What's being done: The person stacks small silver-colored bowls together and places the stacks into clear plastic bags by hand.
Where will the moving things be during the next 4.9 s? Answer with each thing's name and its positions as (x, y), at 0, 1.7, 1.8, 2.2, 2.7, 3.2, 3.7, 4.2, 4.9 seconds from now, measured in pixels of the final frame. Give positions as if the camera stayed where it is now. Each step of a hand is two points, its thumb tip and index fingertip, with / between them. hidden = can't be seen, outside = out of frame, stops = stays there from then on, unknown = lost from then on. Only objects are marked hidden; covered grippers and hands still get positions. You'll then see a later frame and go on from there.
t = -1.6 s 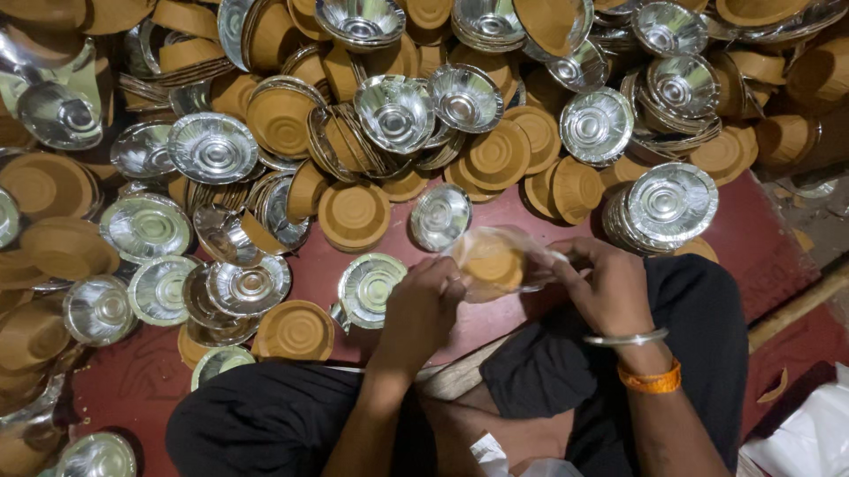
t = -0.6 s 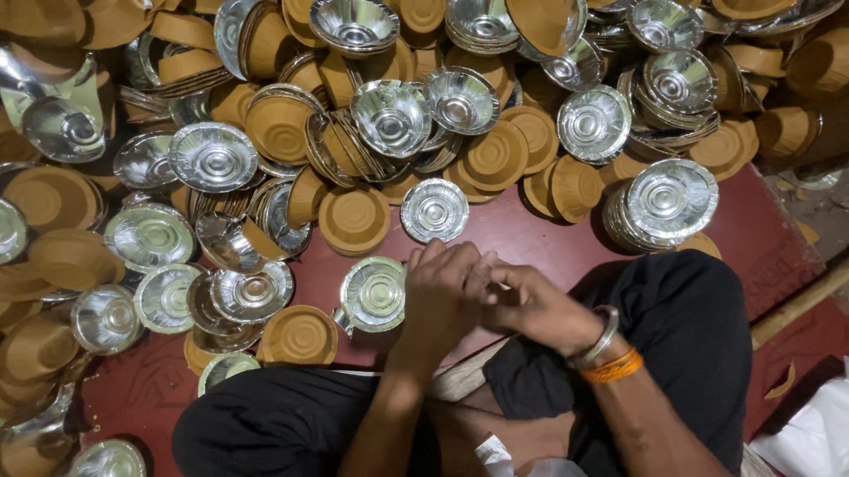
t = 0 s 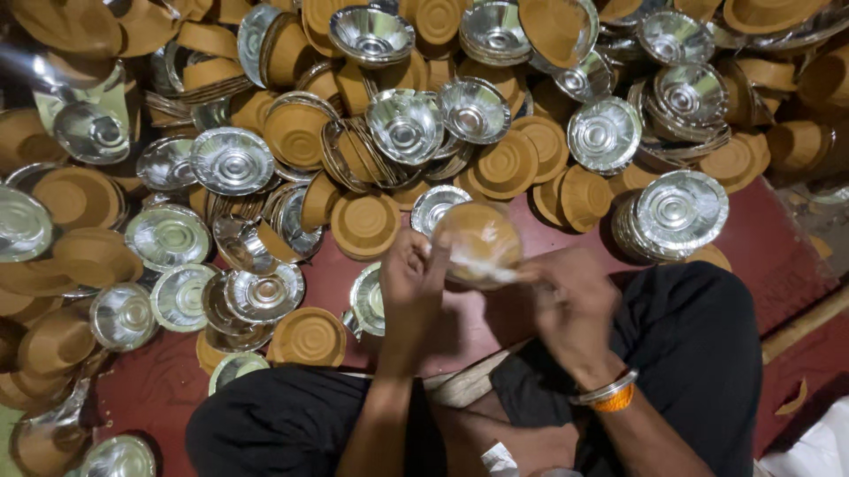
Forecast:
stack of small silver bowls: (438, 209) (438, 209) (438, 209) (443, 199) (485, 243) (519, 244) (487, 260) (479, 251) (460, 246)
stack of small greenish silver bowls: (370, 298) hidden (439, 269) (415, 311) (508, 238) (545, 241) (497, 251) (461, 222) (427, 219)
small bowls with brown undersides: (365, 224) (365, 224) (365, 224) (365, 224) (380, 207) (415, 243) (472, 250) hidden hidden
right hand: (532, 287)/(518, 278) outside (848, 339)/outside (460, 209)/(482, 216) (514, 237)/(513, 206) (550, 230)/(553, 211) (501, 241)/(517, 210) (540, 241)/(536, 224) (506, 261)/(511, 257)

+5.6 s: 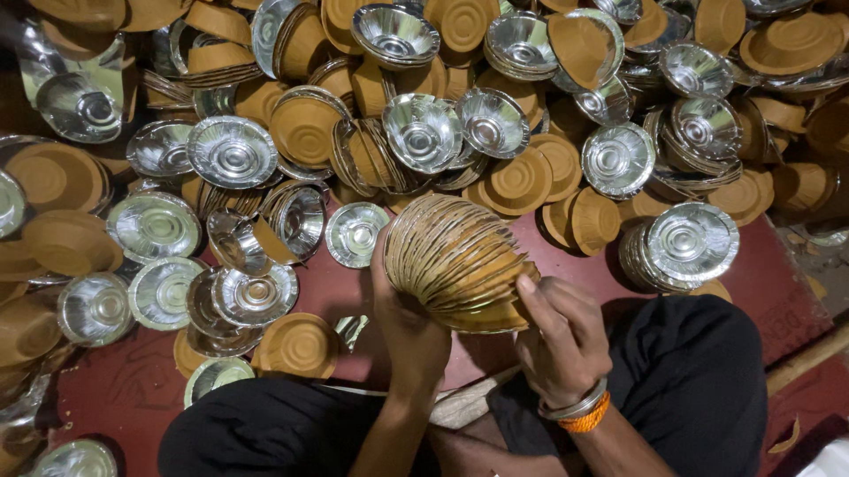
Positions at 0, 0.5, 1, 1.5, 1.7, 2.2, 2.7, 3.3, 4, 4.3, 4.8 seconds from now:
stack of small silver bowls: (464, 270) (461, 270) (459, 271) (461, 275) (465, 278) (478, 300) (489, 342) (513, 342) stops
stack of small greenish silver bowls: (440, 238) (441, 240) (441, 246) (439, 246) (441, 245) (440, 245) (440, 266) (393, 287) stops
clear plastic bag: hidden hidden hidden hidden hidden hidden hidden (522, 414) (523, 288) (525, 294) (504, 301)
left hand: (465, 274)/(400, 219) (460, 273)/(404, 220) (457, 285)/(417, 229) (460, 275)/(400, 222) (460, 275)/(399, 223) (460, 276)/(400, 220) (446, 276)/(411, 228) (440, 256)/(444, 249) (507, 265)/(479, 251) (551, 315)/(533, 273) (482, 273)/(485, 263)
right hand: (537, 309)/(531, 282) (525, 303)/(520, 269) (523, 301)/(511, 278) (520, 308)/(518, 278) (517, 301)/(520, 272) (512, 305)/(522, 283) (493, 315)/(496, 286) (576, 346)/(572, 343) (556, 263)/(554, 268) (549, 263)/(545, 264) (527, 288)/(521, 284)

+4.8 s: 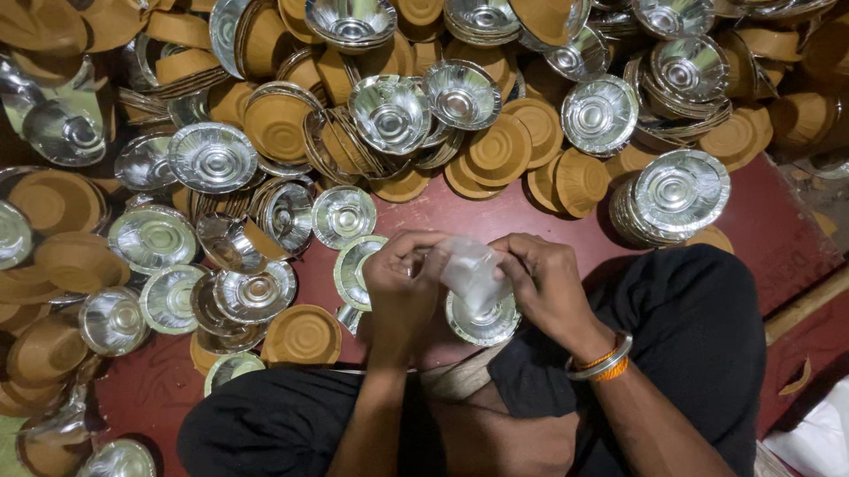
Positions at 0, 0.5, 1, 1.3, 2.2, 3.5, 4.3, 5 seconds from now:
stack of small silver bowls: (483, 318) (483, 318) (483, 318) (483, 318) (474, 263) (487, 303) (488, 299) (513, 291)
clear plastic bag: (472, 274) (483, 292) (470, 279) (469, 280) (477, 260) (491, 280) (489, 282) (506, 292)
left hand: (445, 249)/(448, 238) (443, 239)/(449, 245) (450, 247)/(452, 242) (456, 247)/(446, 265) (415, 244)/(428, 249) (492, 273)/(480, 261) (480, 255)/(486, 268) (481, 264)/(477, 266)
right hand: (495, 258)/(491, 254) (488, 253)/(477, 248) (470, 274)/(471, 263) (480, 257)/(469, 261) (496, 268)/(497, 225) (495, 303)/(480, 278) (490, 260)/(484, 250) (517, 295)/(519, 251)

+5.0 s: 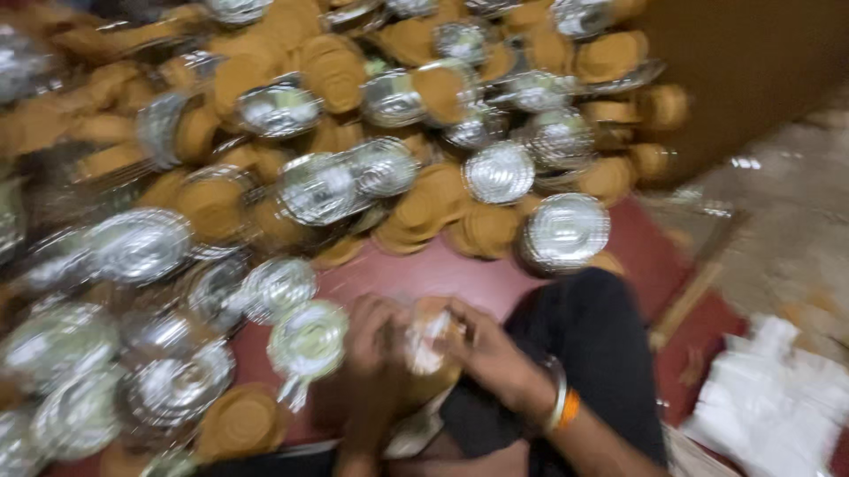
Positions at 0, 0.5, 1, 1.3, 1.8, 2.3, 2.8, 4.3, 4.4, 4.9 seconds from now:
stack of small greenish silver bowls: (308, 339) (346, 325) (380, 312) (363, 299) (341, 304) (347, 306) (352, 304) (356, 334) (340, 364) (310, 349)
stack of small silver bowls: hidden hidden hidden hidden hidden hidden hidden (409, 376) (426, 384) (428, 377)
left hand: (400, 319)/(398, 322) (373, 295)/(357, 290) (378, 332)/(354, 298) (387, 335)/(335, 274) (353, 327)/(298, 281) (344, 328)/(293, 280) (344, 324)/(294, 280) (352, 353)/(323, 304) (325, 359)/(293, 328) (387, 318)/(369, 300)
right hand: (437, 342)/(433, 301) (804, 351)/outside (403, 296)/(402, 274) (422, 296)/(420, 294) (410, 313)/(402, 314) (400, 323)/(400, 311) (409, 322)/(397, 300) (408, 356)/(399, 328) (422, 357)/(402, 334) (758, 438)/(789, 445)

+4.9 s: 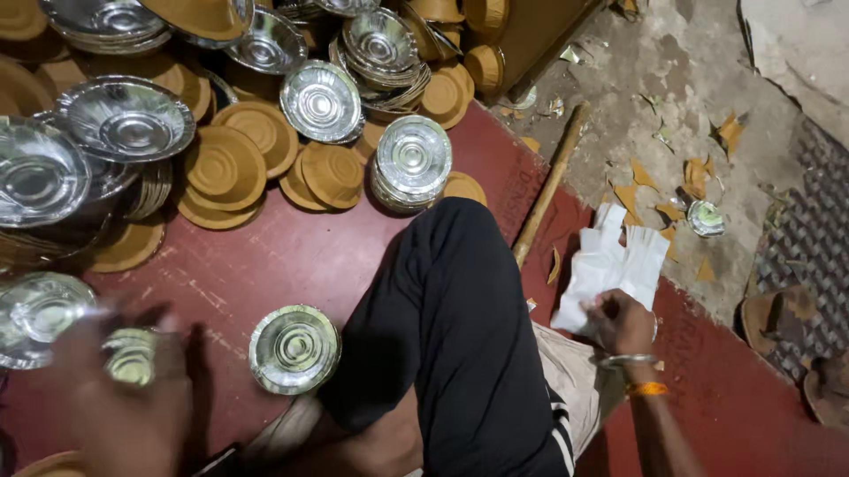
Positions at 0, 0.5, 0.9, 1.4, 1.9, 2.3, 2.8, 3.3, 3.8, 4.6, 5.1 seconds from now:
stack of small silver bowls: (295, 348) (295, 348) (295, 348) (295, 348) (295, 348) (295, 348) (295, 348) (295, 348) (295, 348) (216, 339) (211, 319)
clear plastic bag: hidden (339, 361) (259, 338) (257, 343) (437, 291) (396, 350) (318, 359) (238, 364) (266, 328) (207, 343) (224, 303)
loose translucent plastic bags: hidden (345, 354) (265, 344) (294, 322) (481, 310) (472, 320) (512, 260) stops
left hand: (165, 331)/(121, 317) (308, 336)/(319, 328) (176, 350)/(194, 336) (125, 382)/(141, 415) (277, 340)/(252, 310) (349, 328)/(342, 315) (233, 347)/(238, 348) (77, 344)/(103, 348) (168, 343)/(180, 367) (105, 355)/(123, 352) (156, 343)/(151, 342)
right hand: (588, 302)/(609, 299) (380, 342)/(370, 324) (282, 285)/(282, 297) (355, 266)/(355, 264) (519, 279)/(510, 273) (504, 282)/(501, 283) (413, 314)/(404, 281) (264, 301)/(254, 315) (271, 253)/(261, 265) (253, 309)/(223, 274) (278, 288)/(270, 272)

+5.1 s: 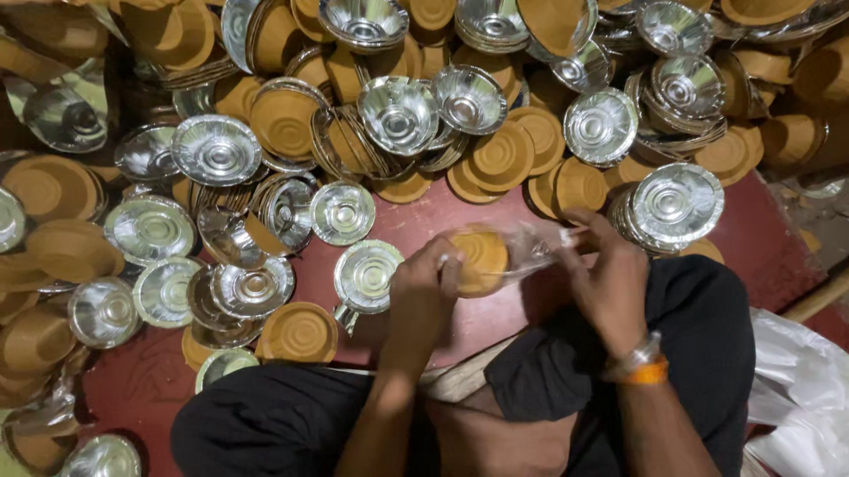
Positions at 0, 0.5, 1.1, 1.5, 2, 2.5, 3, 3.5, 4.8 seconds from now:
stack of small greenish silver bowls: (367, 276) (367, 276) (367, 276) (367, 276) (367, 276) (367, 276) (367, 276) (360, 255) (468, 252)
stack of small silver bowls: (478, 260) (522, 325) (529, 234) (517, 245) (538, 315) (527, 311) (677, 320) hidden hidden
clear plastic bag: (507, 254) (506, 311) (504, 235) (495, 250) (510, 290) (500, 286) (547, 310) hidden hidden
left hand: (461, 258)/(455, 255) (508, 272)/(500, 272) (459, 241)/(456, 255) (495, 266)/(502, 270) (505, 259)/(497, 263) (491, 259)/(485, 260) (464, 267)/(459, 256) (471, 264)/(470, 246) (463, 307)/(448, 225)
right hand: (544, 265)/(544, 249) (511, 288)/(497, 275) (524, 286)/(515, 280) (507, 262)/(502, 247) (505, 262)/(504, 248) (496, 298)/(493, 279) (592, 332)/(610, 283) (801, 342)/(839, 313) (516, 260)/(528, 253)

